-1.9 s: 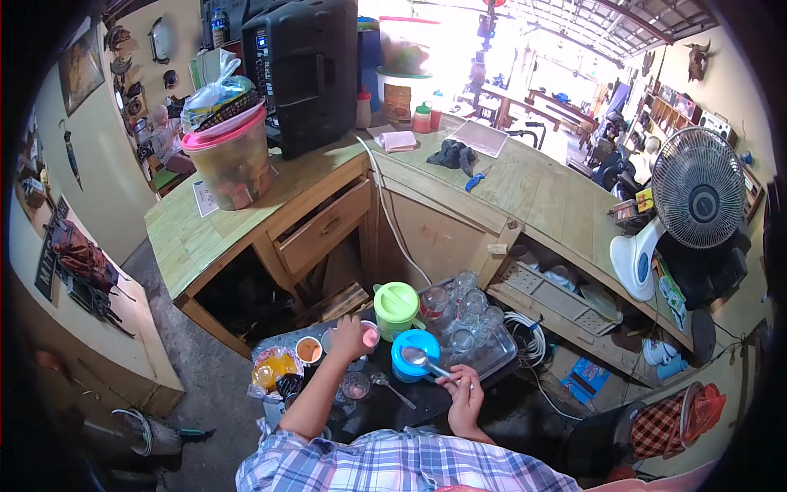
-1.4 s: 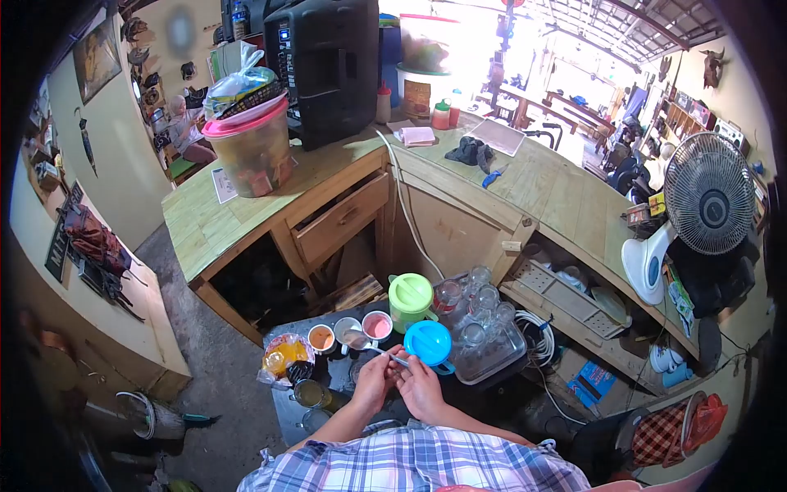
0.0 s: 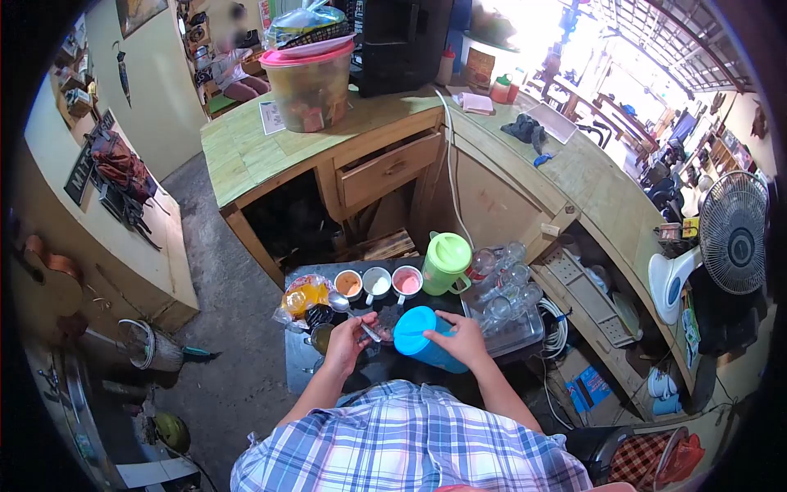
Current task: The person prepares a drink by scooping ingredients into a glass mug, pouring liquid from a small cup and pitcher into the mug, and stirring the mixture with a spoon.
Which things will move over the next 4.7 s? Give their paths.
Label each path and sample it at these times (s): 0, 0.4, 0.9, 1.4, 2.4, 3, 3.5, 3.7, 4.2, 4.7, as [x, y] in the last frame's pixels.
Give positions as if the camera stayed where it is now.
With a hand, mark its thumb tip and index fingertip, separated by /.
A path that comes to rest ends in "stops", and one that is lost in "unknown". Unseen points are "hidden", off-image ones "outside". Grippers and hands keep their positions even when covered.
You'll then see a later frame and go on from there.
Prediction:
blue plastic pitcher with lid: [425, 339] [421, 336] [418, 337] [418, 337] [429, 343] [458, 309] stops
metal spoon: [357, 319] [355, 318] [355, 317] [353, 318] [355, 318] [368, 320] [389, 314] [407, 319] hidden hidden
left hand: [356, 318]/[372, 314] [356, 319]/[373, 316] [355, 318]/[371, 316] [353, 319]/[369, 316] [357, 320]/[372, 319] [371, 321]/[384, 321] [399, 327]/[411, 324] [391, 344]/[384, 334] [400, 346]/[371, 319] [404, 346]/[380, 321]
right hand: [424, 335]/[439, 313] [413, 336]/[428, 311] [412, 336]/[428, 310] [412, 336]/[429, 310] [431, 337]/[442, 315] [469, 319]/[485, 309] [406, 340]/[403, 347] [423, 333]/[421, 331] [394, 332]/[397, 329] [395, 330]/[398, 329]

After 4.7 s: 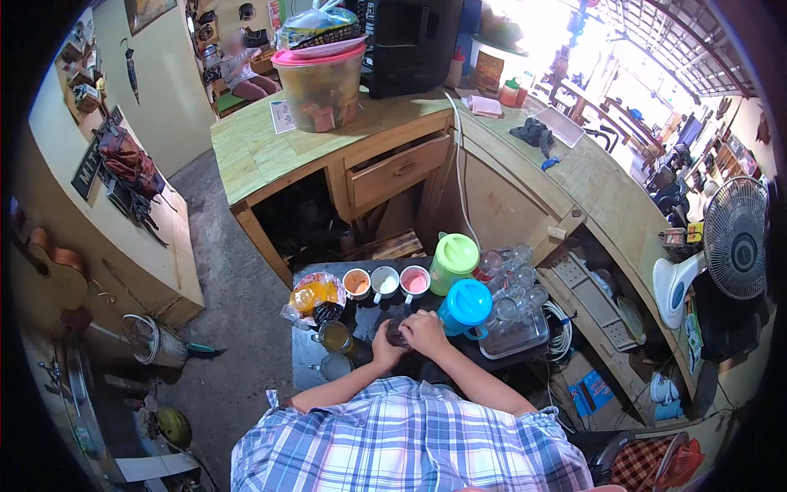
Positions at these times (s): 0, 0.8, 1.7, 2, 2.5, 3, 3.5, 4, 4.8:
clear glass mug: [398, 333] [440, 358] [449, 357] [449, 357] [451, 358] [457, 358] [457, 358] [457, 358] [430, 356]
metal spoon: hidden hidden hidden hidden [476, 365] [483, 335] [372, 300] [351, 299] [321, 299]
left hand: [411, 346]/[388, 320] [435, 375]/[448, 342] [444, 376]/[455, 345] [444, 376]/[456, 345] [444, 378]/[452, 339] [439, 353]/[436, 330] [380, 304]/[388, 303] [310, 297]/[309, 301] [389, 348]/[390, 329]
right hand: [402, 329]/[405, 328] [451, 352]/[452, 352] [459, 349]/[459, 349] [461, 354]/[462, 353] [483, 373]/[484, 369] [499, 351]/[501, 346] [431, 332]/[425, 323] [506, 344]/[501, 339] [456, 347]/[442, 354]

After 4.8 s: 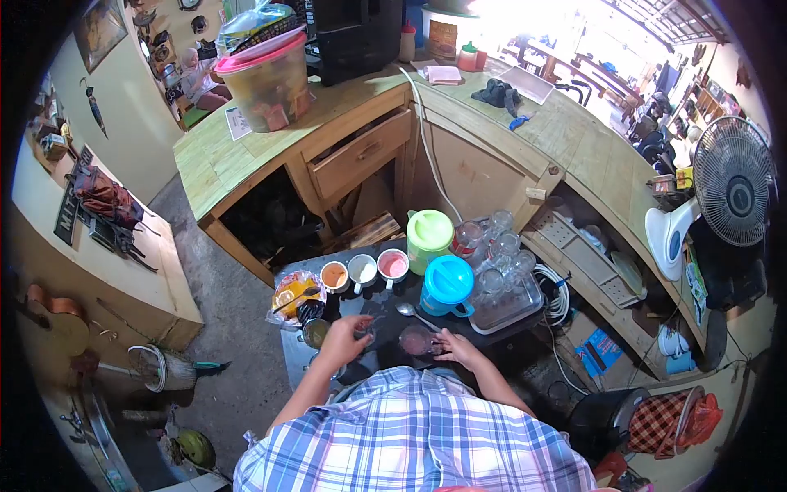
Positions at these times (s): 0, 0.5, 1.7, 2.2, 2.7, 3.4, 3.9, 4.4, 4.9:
metal spoon: [296, 298] [296, 298] [296, 297] [298, 287] [434, 288] [421, 335] [428, 343] [432, 341] [436, 339]
left hand: [371, 339]/[369, 319] [382, 357]/[381, 335] [280, 307]/[280, 305] [285, 304]/[285, 306] [414, 327]/[416, 313] [408, 362]/[405, 328] [422, 361]/[426, 319] [429, 361]/[437, 323] [432, 358]/[439, 324]
right hand: [442, 328]/[432, 336] [432, 328]/[437, 327] [431, 331]/[426, 322] [452, 331]/[460, 316] [421, 306]/[411, 302] [426, 338]/[423, 323] [428, 342]/[428, 337] [435, 334]/[437, 333] [440, 331]/[442, 330]

